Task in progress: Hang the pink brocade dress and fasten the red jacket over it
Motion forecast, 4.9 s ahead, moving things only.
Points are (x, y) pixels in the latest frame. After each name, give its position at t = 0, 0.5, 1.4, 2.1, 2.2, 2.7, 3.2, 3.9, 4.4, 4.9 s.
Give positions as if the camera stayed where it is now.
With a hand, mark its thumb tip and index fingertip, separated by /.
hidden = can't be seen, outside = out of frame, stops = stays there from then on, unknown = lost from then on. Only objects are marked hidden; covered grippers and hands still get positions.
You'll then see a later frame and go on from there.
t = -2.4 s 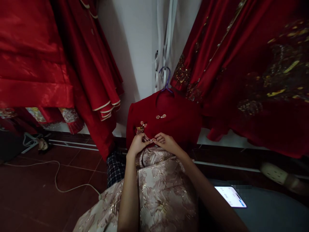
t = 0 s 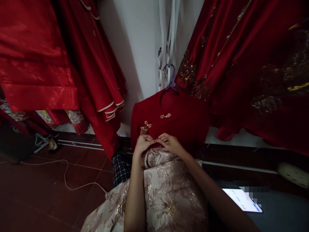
red jacket with floral clasps: (169, 120) (169, 120) (170, 120) (175, 121) (176, 122) (178, 121) (176, 122) (176, 111) (146, 139) (146, 139)
pink brocade dress: (163, 190) (163, 190) (163, 190) (163, 190) (163, 190) (163, 190) (163, 190) (163, 190) (166, 173) (165, 173)
left hand: (157, 142)/(154, 142) (158, 143)/(154, 141) (149, 125)/(150, 125) (170, 117)/(167, 115) (170, 117)/(167, 115) (169, 114)/(167, 114) (152, 106)/(152, 96) (132, 113)/(133, 114) (143, 109)/(142, 104) (134, 111)/(132, 119)
right hand: (159, 142)/(159, 140) (159, 142)/(159, 140) (162, 144)/(161, 142) (166, 146)/(165, 145) (165, 146)/(165, 144) (170, 137)/(170, 137) (170, 101)/(181, 99) (201, 109)/(202, 113) (201, 104)/(198, 105) (214, 110)/(211, 109)

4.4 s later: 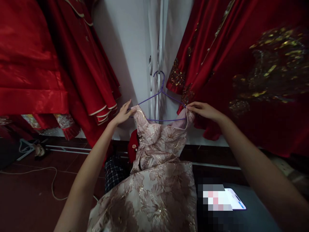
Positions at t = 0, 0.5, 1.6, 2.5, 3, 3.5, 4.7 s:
left hand: (135, 113)/(134, 108) (126, 115)/(125, 122) (165, 136)/(162, 134) (164, 136)/(161, 135) (169, 133)/(169, 134) (129, 119)/(130, 120) (135, 138)/(134, 134)
right hand: (188, 109)/(186, 109) (200, 113)/(198, 113) (209, 117)/(209, 117) (207, 114)/(207, 114) (190, 104)/(188, 103) (192, 102)/(191, 102) (191, 103)/(191, 104)

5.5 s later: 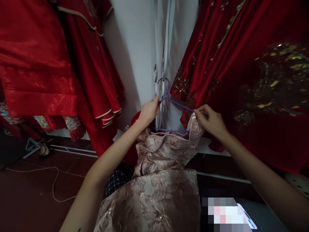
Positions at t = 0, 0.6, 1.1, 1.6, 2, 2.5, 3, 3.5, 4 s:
red jacket with floral clasps: (134, 132) (137, 133) (135, 130) (148, 124) (156, 121) (164, 122) (163, 123) (160, 127) (160, 127)
pink brocade dress: (158, 182) (156, 199) stops
left hand: (157, 104)/(157, 101) (152, 108)/(151, 111) (149, 107)/(151, 110) (149, 110)/(147, 114) (148, 109)/(147, 113) (150, 117)/(149, 115) (148, 120)/(147, 116) (154, 131)/(157, 126) (154, 131)/(154, 129)
right hand: (195, 112)/(197, 113) (165, 115)/(167, 119) (160, 120)/(157, 124) (170, 114)/(170, 110) (213, 113)/(208, 109) (183, 116)/(188, 118) (160, 128)/(163, 127) (159, 130)/(161, 127) (160, 132)/(159, 128)

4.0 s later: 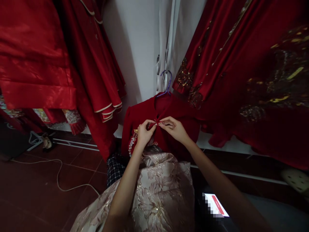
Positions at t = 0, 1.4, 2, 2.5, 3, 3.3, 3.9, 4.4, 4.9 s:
left hand: (156, 126)/(156, 124) (167, 124)/(166, 125) (160, 130)/(165, 130) (146, 130)/(145, 129) (146, 136)/(147, 133) (143, 133)/(140, 131) (143, 134)/(141, 129) (143, 133)/(142, 130) (142, 131)/(140, 128)
right hand: (162, 126)/(161, 122) (168, 125)/(168, 117) (170, 136)/(169, 128) (169, 138)/(168, 130) (147, 138)/(153, 131) (148, 135)/(152, 131) (148, 132)/(148, 127) stops

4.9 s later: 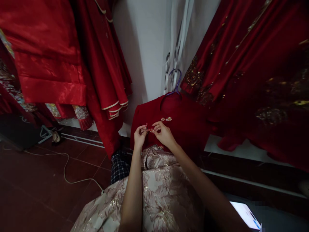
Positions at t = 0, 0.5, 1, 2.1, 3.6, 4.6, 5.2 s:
left hand: (148, 130)/(146, 127) (150, 130)/(149, 128) (148, 131)/(148, 128) (146, 140)/(145, 138) (156, 145)/(155, 143) (154, 145)/(154, 143) (153, 144)/(152, 142)
right hand: (154, 131)/(153, 126) (152, 130)/(152, 125) (154, 130)/(153, 128) (163, 143)/(165, 143) (159, 142)/(159, 142) (158, 143)/(158, 141) (169, 134)/(169, 133)

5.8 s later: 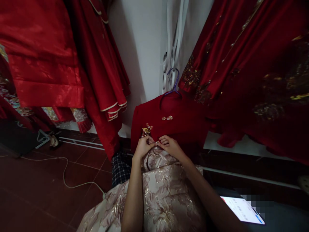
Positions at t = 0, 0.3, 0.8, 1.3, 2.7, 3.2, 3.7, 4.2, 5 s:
red jacket with floral clasps: (169, 122) (170, 122) (170, 122) (170, 123) (172, 124) (170, 125) (171, 113) (159, 125) (141, 144)
pink brocade dress: (162, 191) (162, 191) (162, 191) (162, 191) (162, 191) (162, 191) (162, 191) (165, 173) (164, 174)
left hand: (157, 145)/(154, 143) (158, 144)/(155, 143) (151, 127)/(153, 126) (159, 123)/(159, 127) (165, 115)/(163, 115) (151, 111)/(149, 99) (136, 108)/(137, 105) unknown
right hand: (158, 145)/(159, 141) (160, 144)/(160, 141) (166, 147)/(165, 146) (166, 147)/(166, 146) (168, 147)/(167, 146) (167, 107)/(176, 105) (191, 109)/(202, 109) (206, 111)/(203, 113) (217, 115)/(213, 114)

